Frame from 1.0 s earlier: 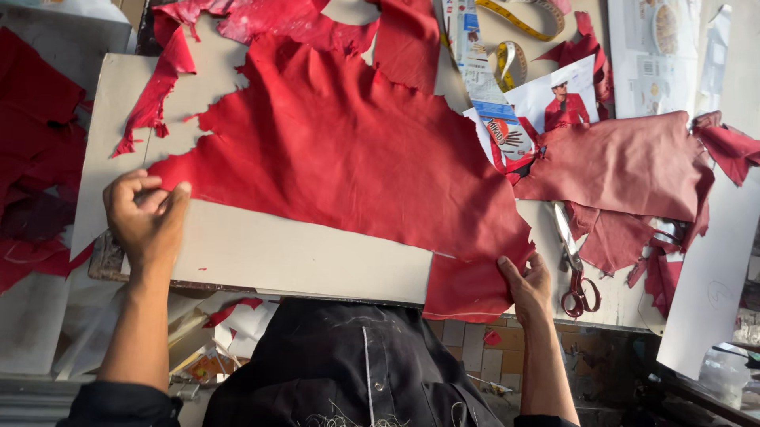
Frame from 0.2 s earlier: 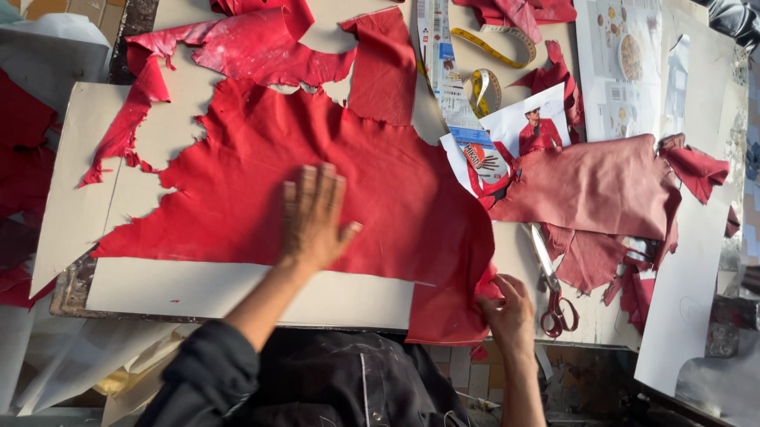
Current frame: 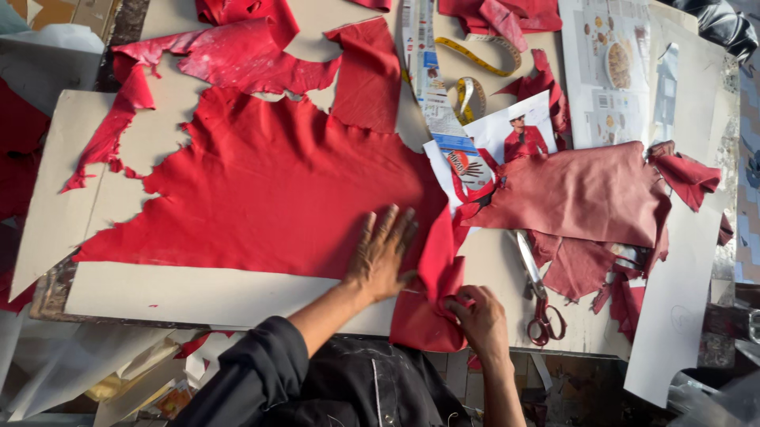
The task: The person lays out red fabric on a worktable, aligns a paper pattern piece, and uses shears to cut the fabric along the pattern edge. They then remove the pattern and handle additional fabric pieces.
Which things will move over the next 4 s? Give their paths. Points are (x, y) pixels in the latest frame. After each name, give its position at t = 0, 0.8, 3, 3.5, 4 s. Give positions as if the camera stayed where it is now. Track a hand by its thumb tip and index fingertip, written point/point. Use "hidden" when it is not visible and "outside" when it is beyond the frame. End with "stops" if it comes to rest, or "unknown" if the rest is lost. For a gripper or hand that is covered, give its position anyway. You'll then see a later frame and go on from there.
large red leather piece: (291, 196) (272, 202) (392, 256) stops
left hand: (415, 276)/(412, 219) (450, 232)/(469, 215) unknown
right hand: (450, 304)/(461, 293) (474, 324)/(488, 323) outside outside outside

